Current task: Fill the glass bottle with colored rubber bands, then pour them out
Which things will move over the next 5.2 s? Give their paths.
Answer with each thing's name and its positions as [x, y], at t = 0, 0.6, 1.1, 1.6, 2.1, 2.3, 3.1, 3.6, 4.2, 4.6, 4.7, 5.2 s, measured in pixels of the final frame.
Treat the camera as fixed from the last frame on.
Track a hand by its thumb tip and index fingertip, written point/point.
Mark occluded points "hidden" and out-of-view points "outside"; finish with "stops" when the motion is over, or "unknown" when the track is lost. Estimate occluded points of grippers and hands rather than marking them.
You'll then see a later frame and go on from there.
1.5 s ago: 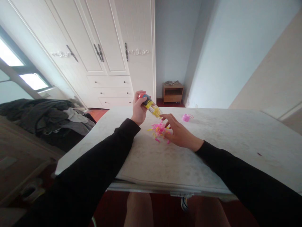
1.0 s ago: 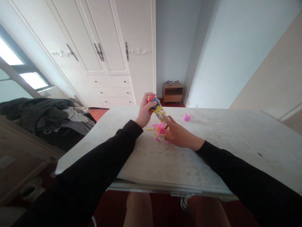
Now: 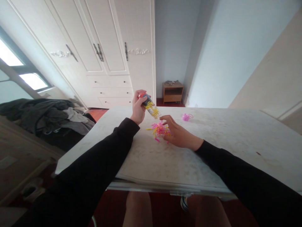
clear bulb-shaped glass bottle: [149, 104] [155, 107] [154, 105] [156, 106] [151, 104] [151, 103] [162, 109] [163, 110] [164, 108] [165, 108] [164, 108] [167, 107]
left hand: [147, 97]/[144, 93] [155, 101]/[153, 97] [151, 98]/[149, 96] [154, 99]/[153, 97] [150, 97]/[145, 94] [155, 99]/[149, 95] [168, 114]/[165, 100] [169, 114]/[166, 103] [170, 115]/[167, 103] [169, 113]/[168, 103] stops
right hand: [163, 136]/[157, 120] [162, 135]/[156, 114] [162, 130]/[156, 116] [164, 121]/[163, 124] [164, 124]/[164, 127] [163, 127]/[164, 128] [162, 124]/[165, 116] [161, 123]/[164, 119] [161, 122]/[164, 119] [162, 122]/[165, 119] [162, 121]/[165, 120] [161, 120]/[168, 117]

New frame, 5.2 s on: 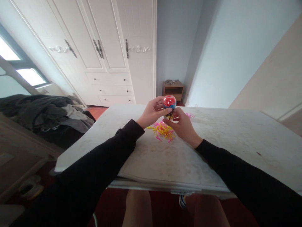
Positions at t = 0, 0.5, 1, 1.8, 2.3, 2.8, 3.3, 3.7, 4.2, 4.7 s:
clear bulb-shaped glass bottle: [169, 105] [177, 107] [175, 111] [175, 110] [182, 107] [184, 107] [185, 108] [184, 110] [185, 108] [189, 107]
left hand: [172, 110]/[171, 101] [164, 103]/[167, 101] [164, 107]/[167, 106] [164, 106]/[167, 109] [166, 111]/[164, 110] [171, 114]/[174, 111] [172, 115]/[166, 117] [174, 118]/[176, 118] [172, 119]/[166, 117] [172, 123]/[175, 110]
right hand: [163, 119]/[170, 116] [168, 115]/[180, 95] [166, 121]/[173, 102] [165, 122]/[170, 105] [174, 110]/[187, 99] [183, 104]/[199, 106] [182, 105]/[196, 104] [181, 105]/[194, 106] [182, 105]/[197, 104] [186, 102]/[198, 103]

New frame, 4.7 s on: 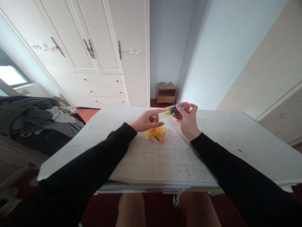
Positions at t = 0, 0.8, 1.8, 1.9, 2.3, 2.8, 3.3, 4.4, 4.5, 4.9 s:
clear bulb-shaped glass bottle: [179, 109] [178, 111] [179, 110] [176, 110] [177, 111] [175, 112] [178, 110] [180, 108] [180, 109] [172, 111]
left hand: [164, 124]/[166, 112] [163, 121]/[161, 118] [164, 125]/[166, 114] [165, 129]/[169, 113] [164, 121]/[166, 118] [164, 124]/[168, 115] [163, 122]/[161, 122] [163, 121]/[161, 122] [162, 121]/[158, 125] [159, 117]/[152, 126]
right hand: [176, 104]/[187, 106] [173, 107]/[186, 107] [176, 105]/[187, 106] [173, 107]/[184, 107] [174, 106]/[186, 107] [171, 108]/[183, 107] [174, 106]/[185, 105] [176, 105]/[186, 102] [175, 106]/[185, 99] [163, 119]/[173, 100]

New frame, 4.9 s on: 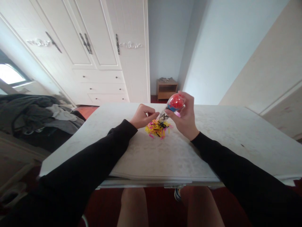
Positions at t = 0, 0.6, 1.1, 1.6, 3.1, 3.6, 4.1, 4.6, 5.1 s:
clear bulb-shaped glass bottle: [173, 106] [176, 104] [174, 105] [171, 110] [175, 106] [179, 105] [175, 106] [182, 102] [176, 105]
left hand: [159, 113]/[152, 122] [159, 113]/[153, 122] [160, 114]/[150, 122] [161, 114]/[150, 122] [164, 114]/[159, 113] [163, 116]/[162, 113] [165, 118]/[170, 111] [163, 116]/[161, 117] [159, 110]/[155, 119]
right hand: [163, 114]/[174, 94] [163, 114]/[175, 95] [165, 113]/[178, 94] [165, 113]/[177, 94] [175, 101]/[185, 101] [179, 98]/[188, 100] [175, 100]/[182, 100] [177, 99]/[188, 93] [168, 109]/[178, 92]

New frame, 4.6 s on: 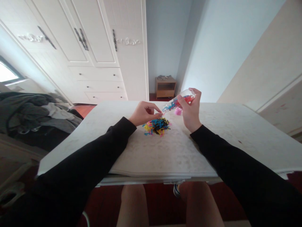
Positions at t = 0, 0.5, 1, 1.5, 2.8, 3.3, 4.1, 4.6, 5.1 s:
clear bulb-shaped glass bottle: [181, 100] [175, 102] [178, 100] [174, 103] [173, 104] [177, 102] [171, 105] [174, 105] [179, 101]
left hand: [163, 114]/[160, 115] [159, 108]/[154, 116] [159, 110]/[155, 117] [164, 116]/[168, 107] [165, 113]/[167, 113] [163, 115]/[160, 113] [159, 107]/[156, 114] [159, 109]/[157, 115] [161, 110]/[162, 112]
right hand: [177, 96]/[188, 90] [167, 107]/[177, 89] [170, 103]/[181, 89] [174, 98]/[181, 97] [174, 97]/[180, 98] [177, 95]/[183, 96] [167, 109]/[177, 90] [171, 107]/[181, 92] [180, 97]/[187, 92]

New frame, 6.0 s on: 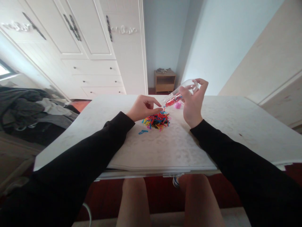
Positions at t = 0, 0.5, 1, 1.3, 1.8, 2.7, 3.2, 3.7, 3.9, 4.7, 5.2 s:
clear bulb-shaped glass bottle: [182, 92] [174, 94] [181, 93] [179, 93] [179, 93] [177, 92] [183, 90] [182, 90] [184, 91] [200, 92] [198, 95]
bunch of colored rubber bands: [157, 120] [157, 120] [157, 120] [157, 120] [157, 120] [157, 120] [161, 121] [158, 119] [159, 118] [167, 121] [165, 119]
left hand: [163, 110]/[161, 109] [164, 112]/[171, 102] [163, 106]/[159, 107] [160, 102]/[155, 109] [159, 102]/[155, 108] [161, 111]/[164, 103] [164, 133]/[173, 116] [163, 124]/[164, 121] [163, 120]/[161, 116] [173, 125]/[172, 114] [165, 117]/[165, 117]
right hand: [180, 89]/[191, 81] [175, 90]/[182, 85] [182, 86]/[188, 82] [172, 95]/[182, 79] [167, 102]/[180, 77] [170, 97]/[181, 79] [178, 91]/[189, 76] [177, 91]/[187, 76] [179, 89]/[190, 78] [208, 83]/[201, 93] [189, 102]/[196, 97]

